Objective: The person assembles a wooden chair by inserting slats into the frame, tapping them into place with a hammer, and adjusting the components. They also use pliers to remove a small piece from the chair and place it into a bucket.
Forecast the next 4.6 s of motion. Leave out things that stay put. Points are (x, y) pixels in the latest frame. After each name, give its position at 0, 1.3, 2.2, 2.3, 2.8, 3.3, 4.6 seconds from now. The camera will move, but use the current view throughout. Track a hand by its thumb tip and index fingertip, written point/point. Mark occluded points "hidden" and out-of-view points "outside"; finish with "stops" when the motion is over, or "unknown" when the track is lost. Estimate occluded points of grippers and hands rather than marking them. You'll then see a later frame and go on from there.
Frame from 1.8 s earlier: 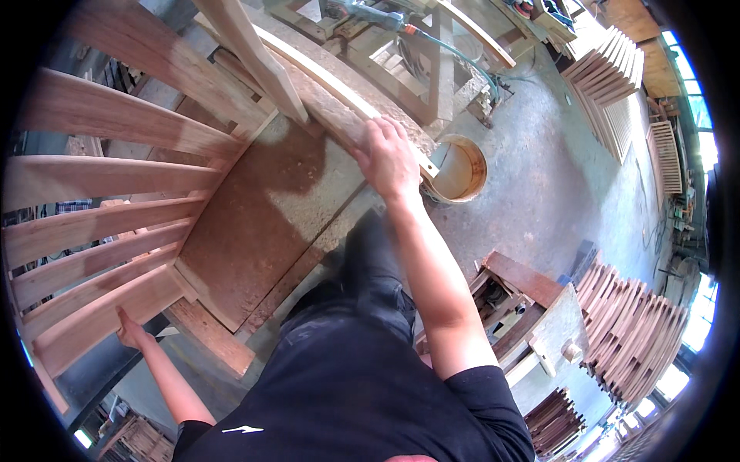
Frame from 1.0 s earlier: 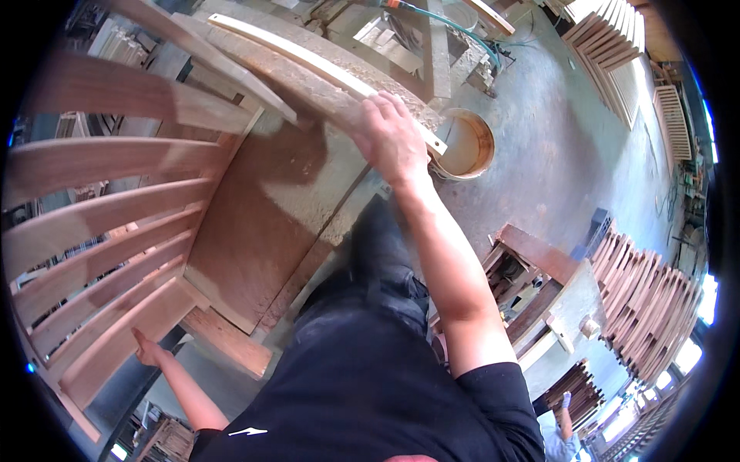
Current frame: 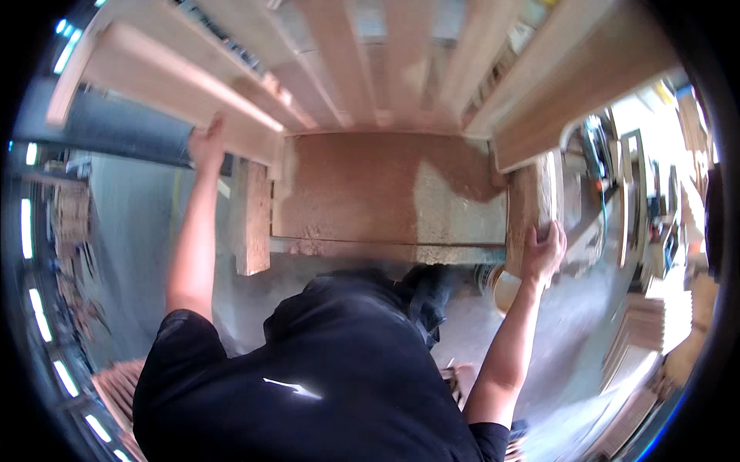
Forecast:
left hand: (221, 114)/(219, 117) (242, 120)/(248, 116) (243, 110)/(248, 110) (242, 110)/(247, 110) (243, 111)/(245, 107) (211, 141)/(223, 134) (237, 189)/(244, 192)

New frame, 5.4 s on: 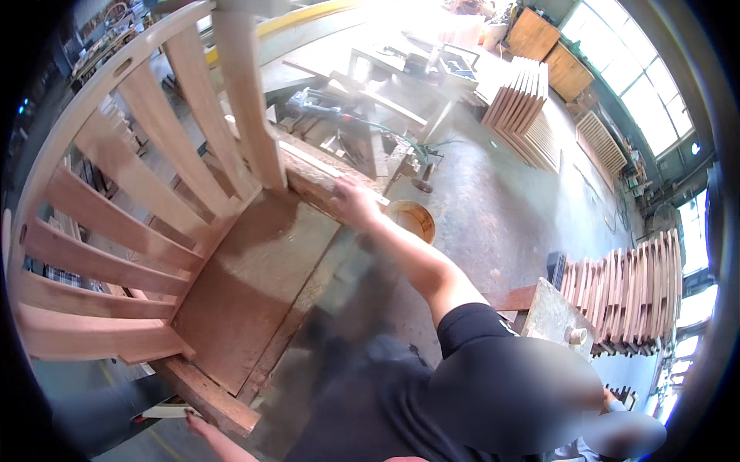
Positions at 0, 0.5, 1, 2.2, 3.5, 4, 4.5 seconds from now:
left hand: (181, 408)/(187, 407) (330, 314)/(325, 330) (449, 241)/(440, 246) (495, 152)/(491, 153) (550, 150)/(549, 149) (596, 137)/(594, 137) (558, 119)/(558, 120)
right hand: (335, 201)/(335, 184) (426, 312)/(423, 309) (470, 279)/(467, 277) (533, 173)/(530, 174) (581, 198)/(579, 201) (584, 196)/(583, 200) (606, 151)/(605, 152)

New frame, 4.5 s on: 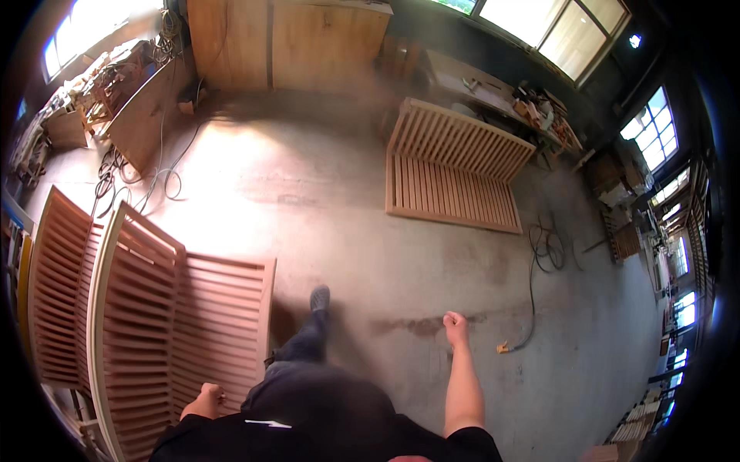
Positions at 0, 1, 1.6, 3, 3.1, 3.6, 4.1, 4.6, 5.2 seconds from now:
orange and black pliers: hidden hidden hidden (309, 103) (303, 109) (325, 282) outside outside hidden
left hand: (216, 384)/(218, 384) (274, 173)/(272, 178) (299, 50)/(297, 53) outside outside (535, 33)/(545, 18) unknown
right hand: (438, 322)/(438, 319) (376, 42)/(377, 44) (369, 1)/outside (312, 96)/(313, 101) (307, 102)/(308, 107) (317, 263)/(317, 259) (334, 453)/(333, 447) outside unknown

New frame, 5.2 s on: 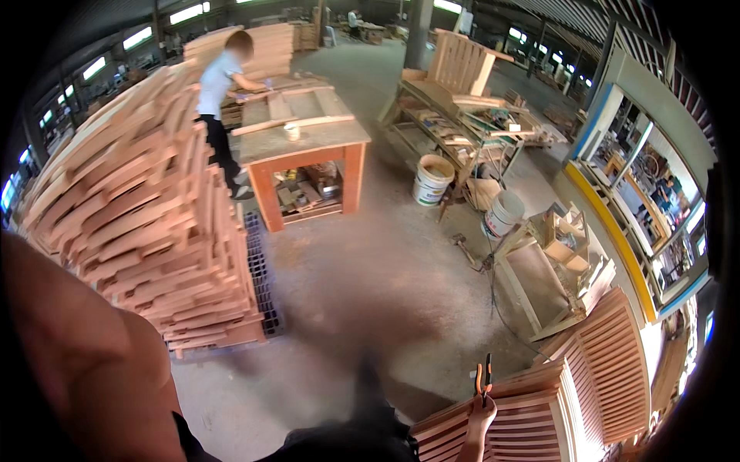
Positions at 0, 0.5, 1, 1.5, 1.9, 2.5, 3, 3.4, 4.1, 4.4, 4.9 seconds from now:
orange and black pliers: (483, 381) (424, 191) (413, 113) (391, 75) (384, 68) (389, 59) (399, 67) (401, 69) stops
left hand: (184, 352)/(99, 328) (405, 169)/(402, 153) (411, 118)/(411, 119) (394, 77)/(395, 80) (382, 64)/(383, 68) (386, 60)/(386, 63) (394, 67)/(390, 70) (398, 68)/(398, 70) (404, 69)/(405, 71) stops
right hand: (477, 389)/(472, 396) (435, 193)/(436, 195) (449, 113)/(444, 115) (396, 90)/(395, 93) (380, 76)/(381, 79) (387, 59)/(384, 61) (393, 65)/(395, 67) (397, 68)/(401, 71) (402, 69)/(407, 70) stops

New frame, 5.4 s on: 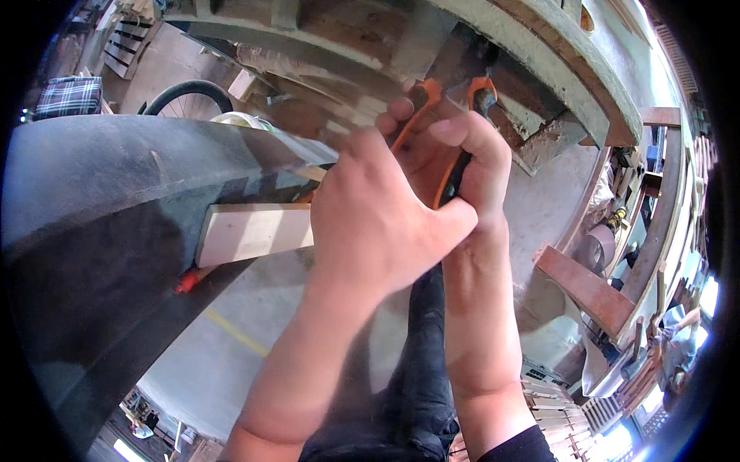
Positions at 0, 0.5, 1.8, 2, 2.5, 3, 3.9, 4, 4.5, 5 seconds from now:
orange and black pliers: (454, 96) (439, 110) (593, 20) outside stops
left hand: (437, 196)/(390, 145) (398, 148)/(440, 185) (431, 92)/(420, 85) (440, 87)/(423, 80) (426, 95)/(412, 91) (451, 72)/(426, 69) (442, 73)/(435, 68) (447, 74)/(436, 70) (449, 83)/(420, 73) (446, 79)/(418, 76)
right hand: (443, 120)/(416, 92) (460, 111)/(412, 107) (595, 47)/(591, 49) (549, 11)/(547, 11) (559, 57)/(547, 30) (530, 62)/(484, 20) (518, 67)/(480, 23) (518, 67)/(480, 21) (526, 60)/(483, 18) (520, 67)/(481, 21)

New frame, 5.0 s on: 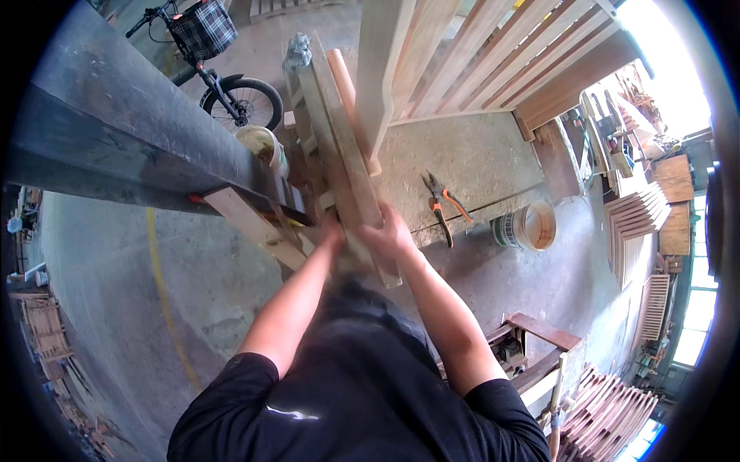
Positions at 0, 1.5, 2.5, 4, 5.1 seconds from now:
crumpled grey rag: (298, 52) (299, 192) (210, 193) (225, 188) (221, 191)
left hand: (352, 215)/(347, 204) (288, 189)/(295, 190) (225, 197)/(215, 190) (234, 187)/(221, 189) (352, 214)/(353, 207)

